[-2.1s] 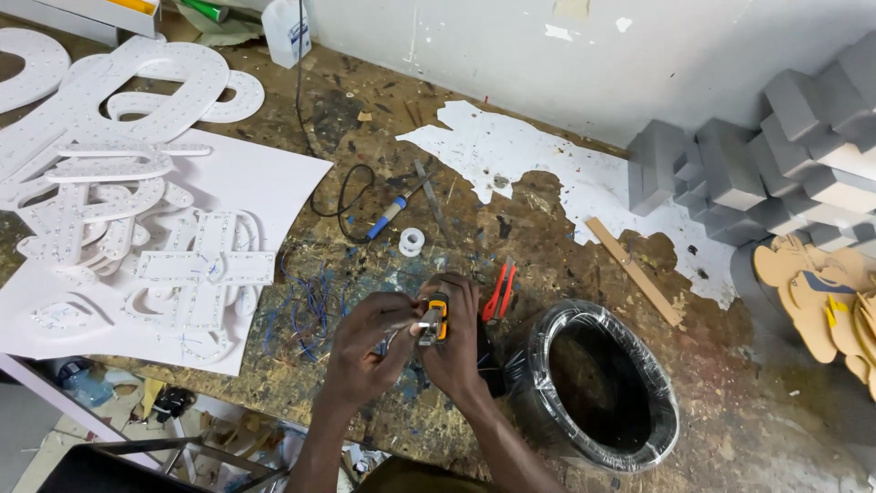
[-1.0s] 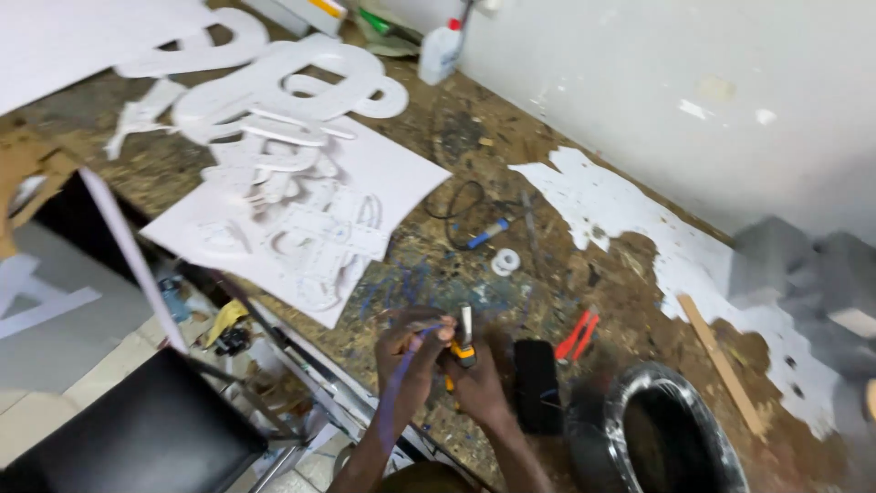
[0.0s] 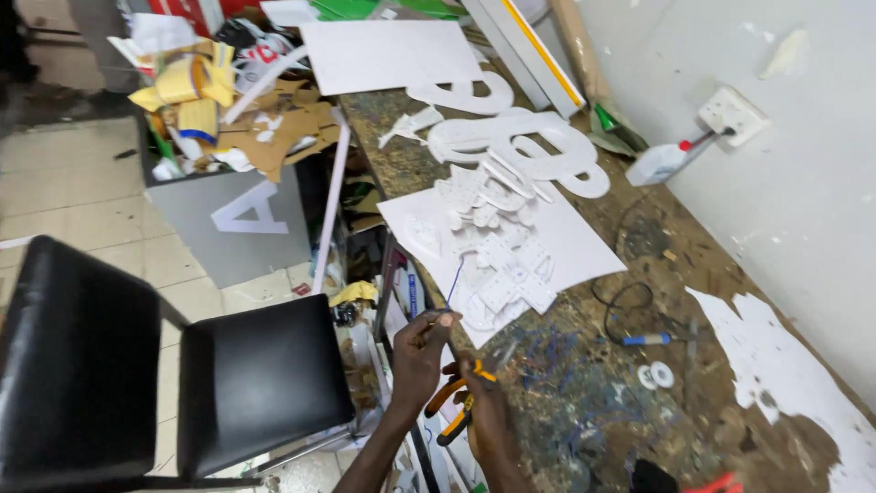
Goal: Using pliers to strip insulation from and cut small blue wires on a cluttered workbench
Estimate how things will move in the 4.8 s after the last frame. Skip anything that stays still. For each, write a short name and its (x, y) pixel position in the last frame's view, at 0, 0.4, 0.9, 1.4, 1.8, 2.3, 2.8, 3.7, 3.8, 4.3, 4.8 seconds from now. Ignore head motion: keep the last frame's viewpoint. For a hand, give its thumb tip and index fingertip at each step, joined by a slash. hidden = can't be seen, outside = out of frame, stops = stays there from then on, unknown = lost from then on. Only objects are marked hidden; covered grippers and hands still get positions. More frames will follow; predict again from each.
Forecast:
orange and black pliers: (474, 379) (528, 381) (559, 376) (557, 399) (564, 407) (558, 408) (594, 427) outside (609, 490) outside (687, 477)
short blue wire: (454, 283) (504, 354) (532, 368) (511, 407) (508, 382) (514, 335) (589, 356) hidden hidden hidden hidden
left hand: (448, 317)/(464, 317) (501, 361)/(515, 362) (518, 383)/(513, 381) (536, 388)/(564, 377) (549, 389)/(565, 386) (546, 378)/(554, 375) (596, 391)/(603, 405) (590, 396)/(597, 397) (609, 407)/(609, 404) (633, 415)/(629, 410) (704, 461)/(711, 463)
right hand: (465, 358)/(444, 364) (503, 380)/(509, 353) (541, 371)/(543, 347) (535, 395)/(538, 378) (537, 398)/(530, 385) (531, 397)/(530, 391) (583, 417)/(574, 409) (602, 479)/(605, 481) (599, 491)/(613, 477) outside (667, 456)/(685, 446)

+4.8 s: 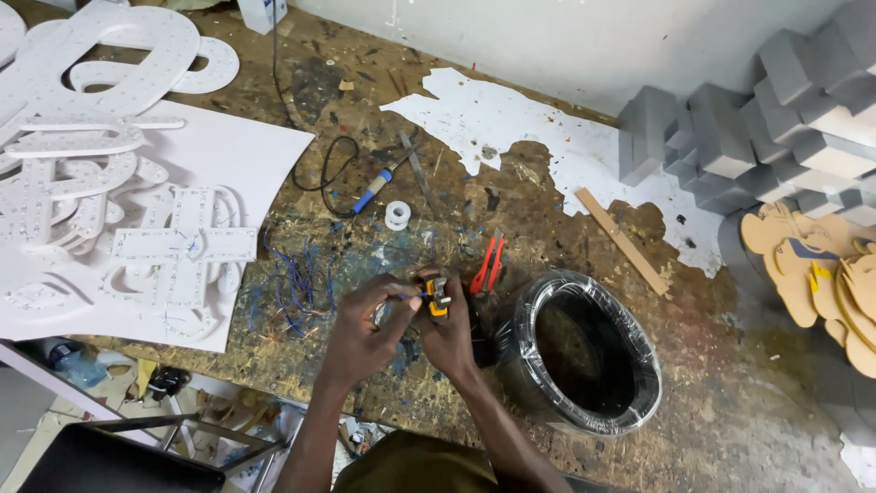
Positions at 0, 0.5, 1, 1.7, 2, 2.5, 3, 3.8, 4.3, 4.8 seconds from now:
orange and black pliers: (437, 297) (423, 324) (386, 344) (316, 343) (353, 298) (386, 320) (365, 319) (364, 303) (364, 305) (369, 318)
short blue wire: (416, 293) (381, 318) (345, 343) (339, 290) (350, 234) (317, 264) (328, 296) (328, 320) (329, 322) (347, 355)
left hand: (412, 297)/(419, 291) (406, 346)/(409, 327) (346, 363)/(353, 346) (252, 349)/(284, 339) (300, 316)/(321, 326) (298, 305)/(317, 303) (306, 326)/(320, 336) (314, 346)/(321, 357) (316, 348)/(316, 366) (324, 331)/(341, 312)
right hand: (415, 296)/(420, 275) (403, 305)/(414, 293) (362, 341)/(376, 320) (287, 347)/(283, 369) (334, 324)/(325, 324) (366, 321)/(360, 305) (335, 334)/(331, 302) (337, 310)/(338, 293) (340, 315)/(342, 290) (343, 331)/(335, 326)

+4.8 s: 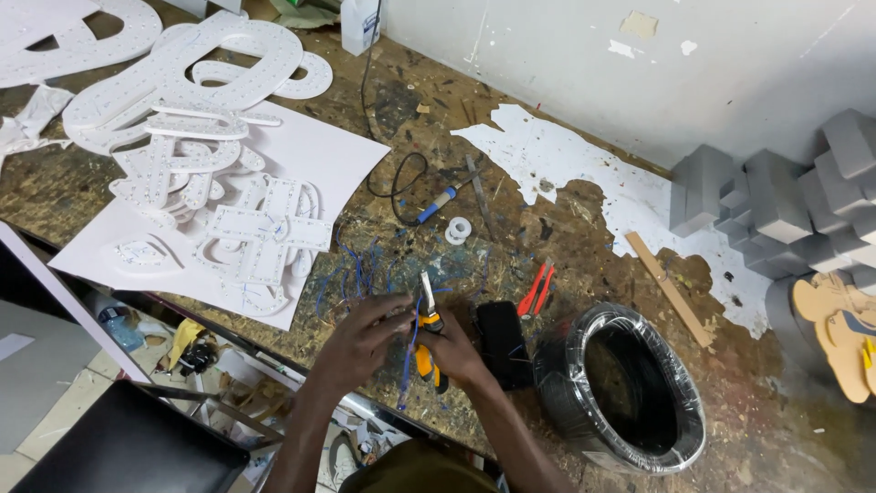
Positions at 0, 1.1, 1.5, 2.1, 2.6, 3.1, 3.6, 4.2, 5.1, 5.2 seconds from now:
orange and black pliers: (430, 319) (443, 322) (614, 322) (523, 351) (480, 300) (454, 322) (441, 322) (463, 331) (467, 322) (467, 319)
short blue wire: (409, 349) (334, 234) hidden hidden hidden hidden hidden hidden hidden hidden
short blue wire: hidden hidden hidden hidden (467, 297) (425, 288) (382, 278) (433, 241) (435, 316) (435, 314)
left hand: (396, 322)/(414, 307) (352, 259)/(360, 267) (402, 278)/(405, 277) (451, 272)/(451, 275) (460, 301)/(466, 297) (440, 339)/(445, 328) (415, 310)/(425, 308) (415, 278)/(429, 281) (407, 323)/(416, 326) (406, 324)/(413, 322)
right hand: (405, 328)/(397, 321) (423, 321)/(428, 315) (598, 311)/(594, 286) (500, 355)/(500, 325) (447, 299)/(453, 271) (433, 311)/(440, 291) (414, 320)/(415, 295) (443, 316)/(438, 323) (446, 325)/(442, 299) (447, 324)/(441, 301)

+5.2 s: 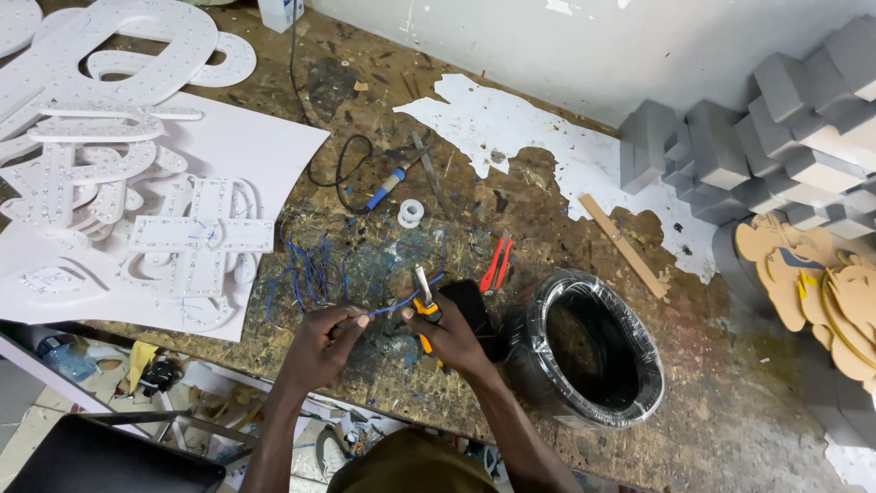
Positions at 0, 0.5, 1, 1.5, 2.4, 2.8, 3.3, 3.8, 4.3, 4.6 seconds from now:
orange and black pliers: (426, 308) (413, 322) (399, 276) (467, 287) (453, 342) (450, 302) (445, 328) (429, 333) (405, 332) (393, 334)
short blue wire: (391, 307) (388, 304) (322, 216) (332, 195) hidden hidden hidden hidden hidden hidden
short brown wire: hidden hidden hidden hidden hidden (427, 278) (412, 290) (396, 301) (380, 314) (304, 306)
left hand: (361, 321)/(370, 318) (371, 313)/(382, 301) (355, 244)/(373, 251) (349, 220)/(358, 228) (413, 249)/(413, 255) (411, 285)/(414, 283) (427, 344)/(429, 331) (407, 343)/(414, 331) (375, 324)/(394, 321) (337, 307)/(351, 312)
right hand: (405, 315)/(397, 292) (386, 332)/(386, 328) (379, 288)/(380, 283) (446, 290)/(457, 273) (437, 342)/(440, 329) (427, 308)/(424, 307) (424, 311)/(435, 294) (418, 309)/(424, 299) (390, 336)/(389, 317) (371, 337)/(371, 333)

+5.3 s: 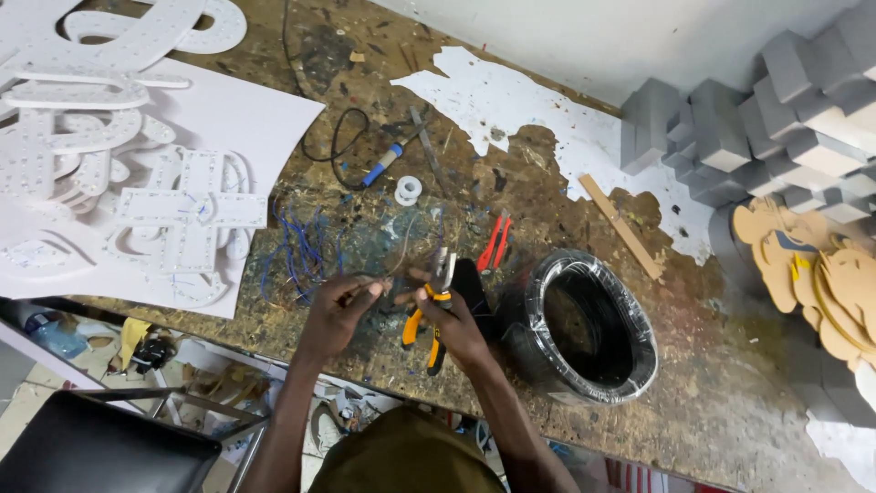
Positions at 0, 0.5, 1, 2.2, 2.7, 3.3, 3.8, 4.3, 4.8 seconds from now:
orange and black pliers: (435, 293) (423, 299) (430, 290) (393, 280) (536, 233) (454, 312) (458, 270) stops
short brown wire: (402, 255) (392, 301) (402, 291) (330, 232) hidden hidden hidden hidden hidden
short brown wire: hidden hidden hidden hidden hidden hidden (428, 249) (435, 269) (426, 266)
left hand: (379, 278)/(392, 281) (378, 303)/(374, 328) (389, 297)/(398, 315) (328, 244)/(349, 248) (318, 219)/(281, 203) (415, 269)/(413, 268) (407, 240)/(416, 231) (441, 261)/(455, 255) (422, 266)/(420, 270)
right hand: (415, 288)/(406, 282) (401, 305)/(390, 286) (407, 293)/(401, 293) (373, 299)/(375, 283) (526, 215)/(534, 207) (429, 312)/(428, 294) (438, 266)/(436, 250) (452, 255)/(450, 240) (434, 262)/(448, 259)

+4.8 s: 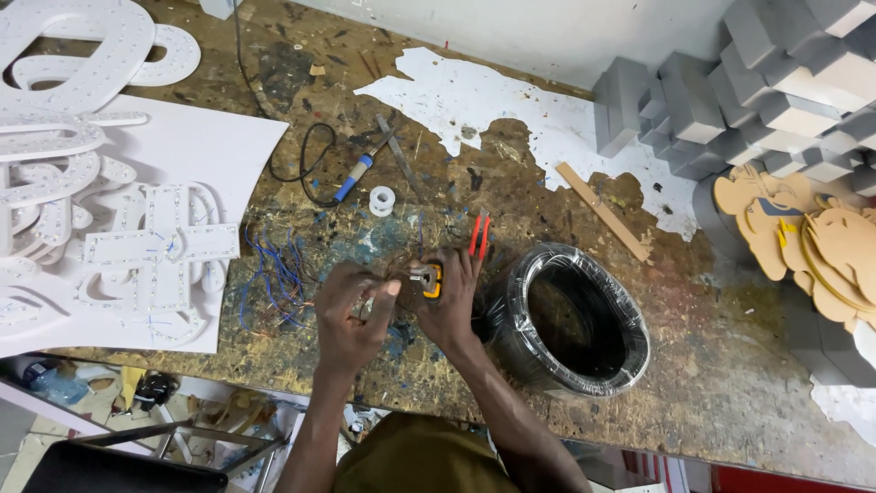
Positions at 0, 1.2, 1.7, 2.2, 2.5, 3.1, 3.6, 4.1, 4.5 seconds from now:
orange and black pliers: (428, 279) (443, 280) (398, 313) (398, 309) (403, 302) (368, 313) (392, 302) (419, 312) (441, 335)
short brown wire: (400, 278) (326, 231) (373, 298) (368, 308) (361, 293) hidden hidden hidden hidden
left hand: (392, 280)/(390, 284) (323, 242)/(333, 263) (362, 304)/(357, 331) (352, 310)/(355, 326) (344, 300)/(354, 320) (326, 291)/(335, 305) (270, 275)/(295, 286) (326, 264)/(322, 257) (393, 259)/(388, 258)
right hand: (409, 272)/(423, 267) (427, 272)/(425, 266) (375, 333)/(364, 314) (369, 313)/(366, 315) (388, 306)/(386, 298) (354, 340)/(352, 326) (368, 306)/(377, 298) (404, 319)/(411, 305) (414, 329)/(426, 328)

